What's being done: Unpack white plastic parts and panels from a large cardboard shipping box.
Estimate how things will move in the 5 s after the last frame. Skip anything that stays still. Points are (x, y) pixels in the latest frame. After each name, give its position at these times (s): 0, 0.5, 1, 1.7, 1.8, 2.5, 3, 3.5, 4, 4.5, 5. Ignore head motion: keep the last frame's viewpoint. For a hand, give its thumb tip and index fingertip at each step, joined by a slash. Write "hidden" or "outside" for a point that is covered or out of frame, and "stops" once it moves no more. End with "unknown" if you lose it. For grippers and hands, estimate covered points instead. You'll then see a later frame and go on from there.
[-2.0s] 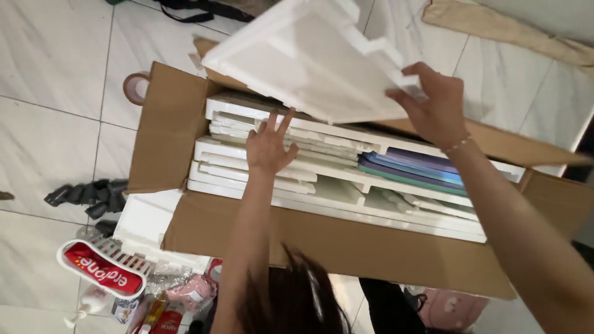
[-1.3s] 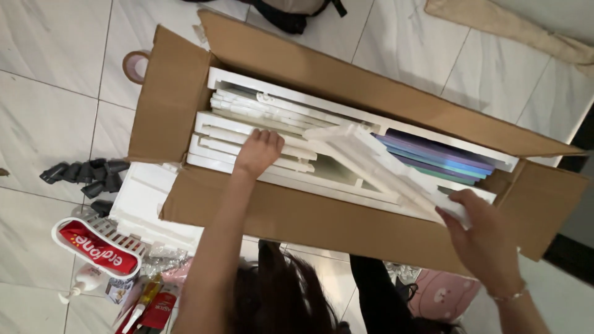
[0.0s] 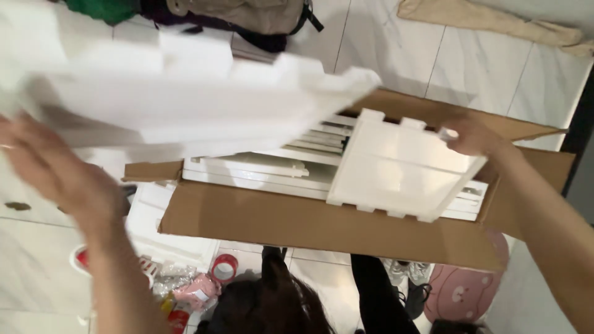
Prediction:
white plastic tabbed panel: (405, 167) (393, 145) stops
white plastic tabbed panel: (186, 97) (256, 76) (292, 77) (322, 125) (310, 142) (241, 62) (282, 94) (266, 83) (269, 94) (269, 101) (269, 101)
left hand: (33, 139)/(55, 122) (128, 74)/(142, 95) (169, 46)/(194, 38) (255, 120)/(247, 116) (246, 124)/(243, 117) (236, 112)/(228, 94) (236, 99)/(221, 92) (218, 71)/(194, 63) (224, 81)/(205, 71) (236, 97)/(220, 89) (239, 96)/(220, 90)
right hand: (448, 143)/(437, 130) (396, 142)/(406, 80) (331, 83)/(326, 66) (373, 89)/(363, 54) (371, 122)/(364, 111) (302, 85)/(313, 65) (291, 99)/(289, 85) (272, 90)/(271, 81) (274, 98)/(269, 87) (283, 102)/(277, 92) (289, 104)/(272, 96)

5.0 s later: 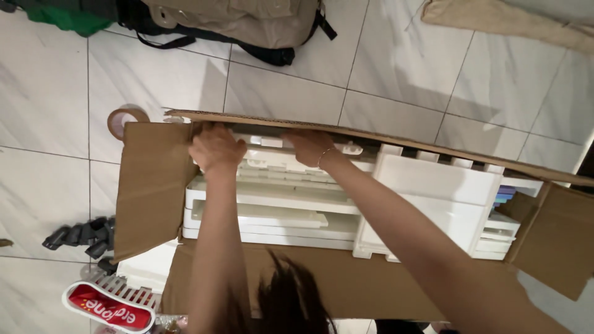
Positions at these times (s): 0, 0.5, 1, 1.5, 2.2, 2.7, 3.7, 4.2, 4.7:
white plastic tabbed panel: (429, 204) (429, 204) (429, 204) (423, 214) (447, 237) (328, 312) (234, 293) (240, 243) (248, 272)
white plastic tabbed panel: (278, 142) (287, 137) (295, 136) (283, 143) stops
left hand: (244, 142)/(221, 133) (206, 123)/(204, 123) (237, 209)/(236, 200) (269, 223)/(261, 210) (256, 217)/(251, 207) (254, 221)/(252, 206) (236, 223)/(228, 219) (244, 223)/(232, 202) (256, 223)/(243, 211)
right hand: (302, 147)/(282, 136) (297, 136)/(281, 130) (290, 151)/(285, 131) (416, 183)/(425, 146) (467, 218)/(477, 176) (391, 316)/(394, 294) (283, 272)/(270, 260) (276, 213)/(270, 183) (280, 256)/(264, 244)

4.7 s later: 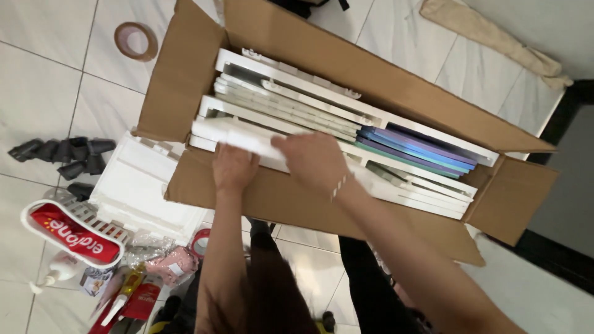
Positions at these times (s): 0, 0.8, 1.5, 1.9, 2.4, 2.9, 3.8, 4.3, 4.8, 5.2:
white plastic tabbed panel: (274, 148) (296, 134) (259, 129) (284, 128) (280, 127) (287, 130) (281, 128) (283, 132) (232, 177) hidden
white plastic tabbed panel: (141, 190) (141, 190) (141, 190) (141, 190) (141, 190) (141, 190) (141, 190) (141, 190) (141, 190) (185, 223)
left hand: (258, 155)/(245, 144) (280, 157)/(276, 137) (263, 151)/(267, 143) (262, 146)/(268, 135) (245, 144)/(249, 124) (249, 136)/(257, 126) (252, 136)/(245, 120) (238, 130)/(236, 113) (162, 241)/(150, 236) (175, 268)/(161, 278)
right hand: (293, 158)/(280, 146) (292, 128)/(283, 119) (274, 136)/(267, 128) (302, 137)/(302, 126) (288, 136)/(292, 125) (302, 137)/(314, 136) (308, 151)/(307, 139) (306, 150)/(306, 140) (181, 262)/(173, 256) (217, 210)/(224, 193)

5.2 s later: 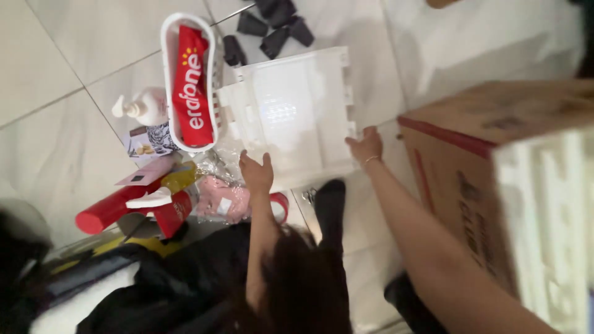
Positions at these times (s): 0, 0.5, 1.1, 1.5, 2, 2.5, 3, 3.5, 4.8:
white plastic tabbed panel: (292, 119) (312, 138) (286, 156) (491, 215) outside outside outside outside outside
white plastic tabbed panel: hidden hidden hidden outside (586, 237) (584, 218) (577, 205) (590, 210) outside
left hand: (267, 154)/(243, 150) (273, 161)/(251, 153) (218, 234)/(236, 214) (413, 266)/(405, 243) (496, 237)/(464, 225) (509, 221)/(476, 215) (506, 223)/(469, 215) (519, 229)/(486, 219) outside
right hand: (345, 139)/(364, 131) (341, 151)/(343, 140) (459, 194)/(452, 149) outside outside outside outside outside outside

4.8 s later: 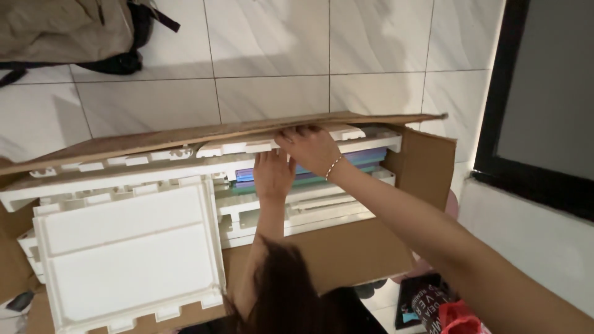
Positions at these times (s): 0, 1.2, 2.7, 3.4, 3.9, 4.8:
white plastic tabbed panel: (280, 142) (252, 135) (253, 124) (247, 138) (228, 162) (228, 162)
white plastic tabbed panel: (132, 255) (132, 255) (132, 255) (132, 255) (131, 249) (302, 237)
left hand: (295, 155)/(284, 146) (292, 170)/(276, 148) (292, 174)/(275, 149) (222, 211)/(199, 197) (145, 294)/(113, 326) (339, 266)/(301, 230)
right hand: (290, 145)/(284, 135) (261, 132)/(262, 126) (292, 123)/(281, 115) (254, 148)/(253, 134) (212, 212)/(223, 198) (383, 259)/(369, 232)

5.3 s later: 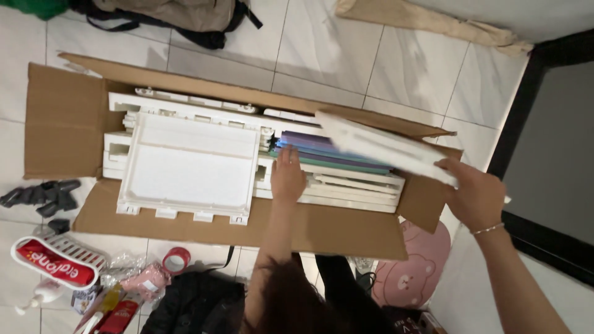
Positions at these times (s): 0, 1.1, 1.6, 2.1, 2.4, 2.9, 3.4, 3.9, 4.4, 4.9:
white plastic tabbed panel: (302, 117) (302, 117) (302, 117) (302, 117) (302, 117) (302, 117) (296, 120) (298, 118) (282, 123) (284, 110)
white plastic tabbed panel: (390, 150) (384, 136) (339, 163) (343, 167) (347, 165) (350, 168) (268, 197) (224, 209) (222, 223) (220, 216)
left hand: (299, 170)/(293, 149) (274, 171)/(271, 170) (294, 180)/(288, 160) (295, 186)/(296, 160) (303, 183)/(300, 160) (306, 185)/(300, 164) (220, 214)/(212, 208) (177, 243)/(181, 239) (179, 250)/(183, 245) (182, 255)/(184, 252)
right hand: (435, 182)/(440, 165) (426, 165)/(434, 145) (369, 142)/(369, 120) (390, 147)/(373, 122) (400, 153)/(382, 125) (387, 154)/(385, 128) (328, 127)/(327, 122) (317, 121)/(317, 116) (329, 130)/(317, 118) (299, 117)/(301, 107)

